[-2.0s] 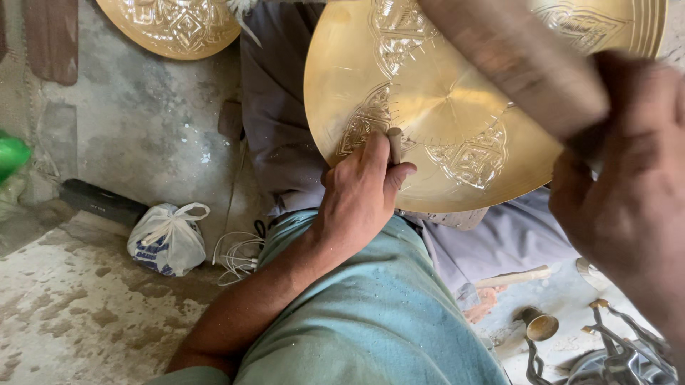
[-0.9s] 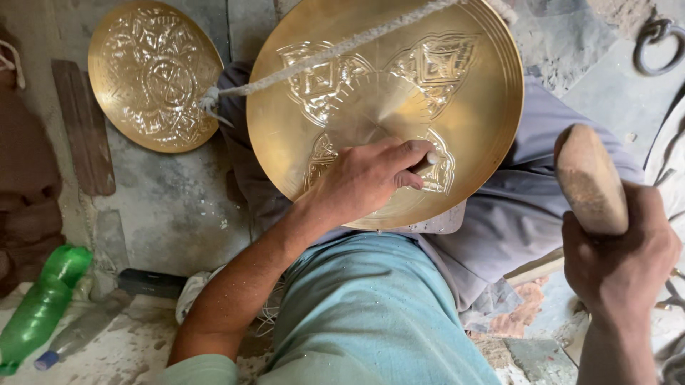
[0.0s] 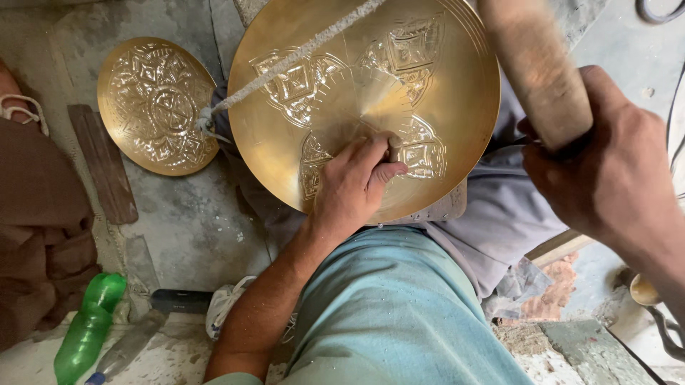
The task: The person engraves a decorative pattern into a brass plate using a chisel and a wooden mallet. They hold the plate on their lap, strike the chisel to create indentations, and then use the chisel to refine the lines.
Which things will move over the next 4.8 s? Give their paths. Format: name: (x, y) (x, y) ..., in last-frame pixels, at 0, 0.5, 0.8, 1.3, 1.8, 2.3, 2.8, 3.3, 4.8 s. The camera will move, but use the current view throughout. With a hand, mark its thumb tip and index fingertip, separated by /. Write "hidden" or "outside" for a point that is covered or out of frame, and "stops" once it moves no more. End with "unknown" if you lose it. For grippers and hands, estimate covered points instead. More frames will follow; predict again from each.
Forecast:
small metal chisel: (393, 149) (397, 150) (408, 159) (427, 174) (398, 165) (396, 159) (407, 171) (410, 167) (310, 154)
flat wooden mallet stick: (544, 80) (548, 100) (499, 150) (584, 177) (481, 153) (556, 125) (536, 157) (537, 156) (448, 85)
left hand: (405, 165)/(394, 142) (404, 171)/(397, 144) (411, 179)/(409, 151) (409, 183)/(433, 161) (396, 177)/(398, 161) (399, 182)/(394, 155) (394, 186)/(409, 163) (384, 186)/(407, 157) (333, 158)/(307, 149)
right hand: (530, 138)/(545, 98) (550, 154)/(565, 114) (552, 178)/(560, 134) (534, 213)/(562, 185) (542, 177)/(537, 153) (530, 170)/(544, 130) (509, 198)/(528, 171) (510, 200)/(528, 173) (517, 139)/(491, 76)

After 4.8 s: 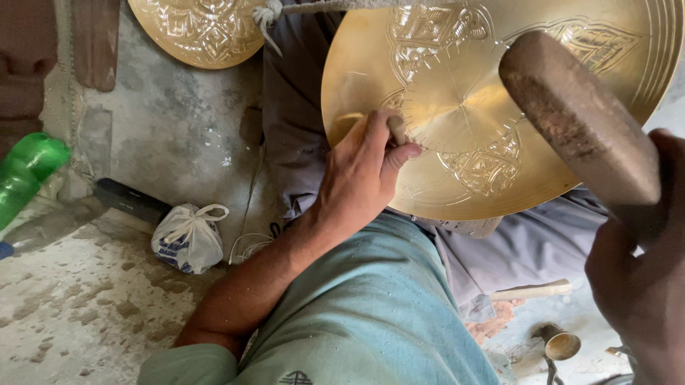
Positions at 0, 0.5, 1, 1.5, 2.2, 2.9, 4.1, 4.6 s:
small metal chisel: (397, 130) (400, 137) (419, 145) (399, 154) (394, 146) (401, 146) (416, 165) (275, 150)
flat wooden mallet stick: (589, 134) (499, 127) (529, 143) (508, 147) (503, 104) (510, 116) (538, 148) (551, 274)
left hand: (418, 147)/(397, 124) (423, 149)/(401, 133) (425, 155)/(423, 131) (418, 158)/(397, 141) (417, 160)/(395, 142) (421, 163)/(400, 142) (430, 179)/(413, 163) (305, 157)/(296, 147)
right hand: (627, 221)/(652, 151) (610, 168)/(613, 91) (643, 190)/(627, 122) (615, 193)/(597, 115) (589, 171)/(595, 103) (602, 179)/(596, 99) (655, 183)/(647, 118) (521, 277)/(552, 280)

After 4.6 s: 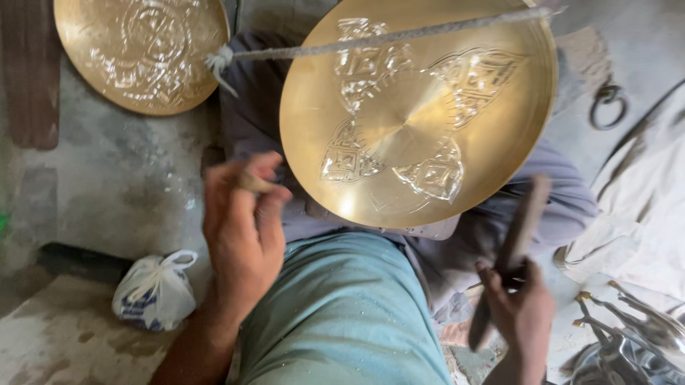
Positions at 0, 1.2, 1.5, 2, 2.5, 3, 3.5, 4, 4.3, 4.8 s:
large brass plate with four engraved petals: (406, 124) (361, 128) (354, 116) (350, 114) (349, 117) (351, 119) stops
small metal chisel: (255, 184) (394, 257) (392, 240) (403, 220) (403, 211) (403, 211) (398, 214) (395, 216) (393, 217) (386, 222)
flat wooden mallet stick: (512, 260) (349, 263) stops
left hand: (284, 186)/(275, 179) (231, 145)/(221, 84) (240, 130)/(240, 104) (267, 182)/(282, 146) (274, 192)/(289, 158) (286, 189)/(300, 158) (288, 180)/(298, 164) (289, 178)/(299, 170) stops
right hand: (487, 266)/(513, 264) (384, 246)/(393, 239) (385, 225)/(393, 222) (397, 201)/(407, 202) (397, 196)/(407, 197) (397, 198)/(404, 197) (392, 199)/(399, 201) (390, 203)/(396, 203) (385, 204)/(392, 205) (377, 211)/(384, 208)

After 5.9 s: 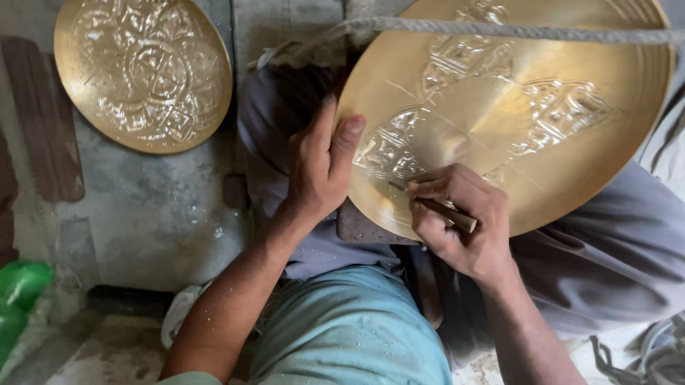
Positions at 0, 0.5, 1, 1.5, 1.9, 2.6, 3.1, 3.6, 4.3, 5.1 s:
large brass plate with four engraved petals: (471, 132) (465, 128) (464, 127) (462, 126) (462, 127) (461, 127) (464, 131) (462, 143) (460, 139) (468, 140)
small metal chisel: (433, 206) (424, 196) (424, 194) (424, 199) (427, 203) (430, 212) (532, 267) (537, 249) (542, 231) (667, 264)
left hand: (357, 119)/(354, 99) (353, 112)/(345, 72) (353, 112)/(342, 72) (352, 110)/(341, 71) (353, 111)/(341, 72) (351, 111)/(342, 73) (345, 118)/(340, 79) (340, 141)/(344, 116) (345, 212)/(321, 150) (343, 141)/(347, 116)
right hand: (423, 210)/(422, 194) (409, 195)/(408, 182) (405, 191)/(406, 182) (411, 195)/(406, 186) (410, 202)/(408, 193) (415, 216)/(410, 206) (508, 270)/(520, 249) outside (511, 226)/(522, 214) (676, 224)/(650, 203)

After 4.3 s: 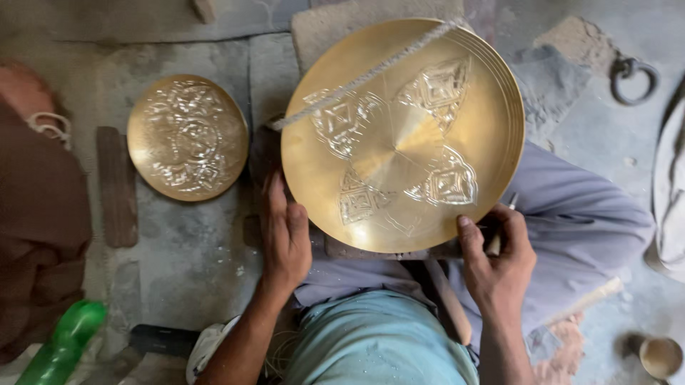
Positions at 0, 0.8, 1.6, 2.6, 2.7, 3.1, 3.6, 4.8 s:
small metal chisel: (502, 225) (602, 231) (503, 206) (506, 182) (506, 180) (507, 174) (513, 171) (507, 194)
left hand: (297, 205)/(285, 164) (294, 152)/(304, 137) (319, 212)/(302, 198) (326, 192)/(329, 169) (324, 195)/(329, 177) (318, 200)/(322, 179) (319, 211)/(319, 197) (321, 213)/(317, 199)
right hand: (471, 223)/(483, 212) (594, 191)/(575, 178) (490, 196)/(495, 188) (496, 175)/(502, 170) (496, 174)/(502, 167) (497, 170)/(501, 160) (507, 166)/(504, 157) (503, 189)/(501, 187)

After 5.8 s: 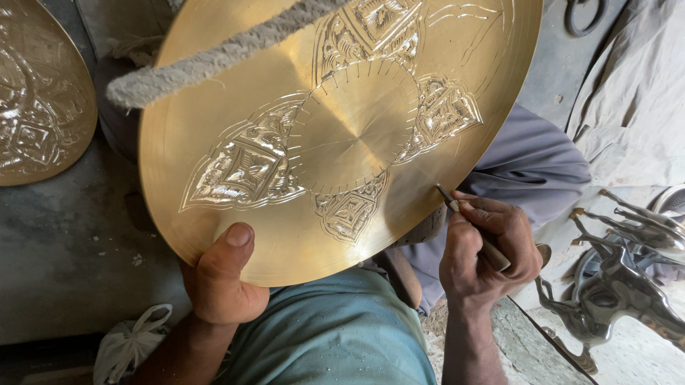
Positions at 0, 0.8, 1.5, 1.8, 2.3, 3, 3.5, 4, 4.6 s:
small metal chisel: (473, 228) (465, 233) (528, 190) (524, 189) (515, 200) (495, 219) (480, 226) (466, 236) (491, 242)
left hand: (254, 239)/(246, 234) (245, 233)/(257, 200) (266, 251)/(292, 209) (264, 257)/(291, 214) (256, 258)/(289, 217) (253, 266)/(286, 217) (254, 258)/(292, 242) (251, 258)/(292, 233) (254, 245)/(273, 196)
right hand: (470, 214)/(465, 217) (467, 222)/(460, 218) (530, 181)/(524, 178) (525, 179)/(517, 178) (518, 192)/(506, 191) (499, 207)/(487, 209) (482, 216)/(475, 219) (467, 222)/(462, 224) (479, 226)/(477, 222)

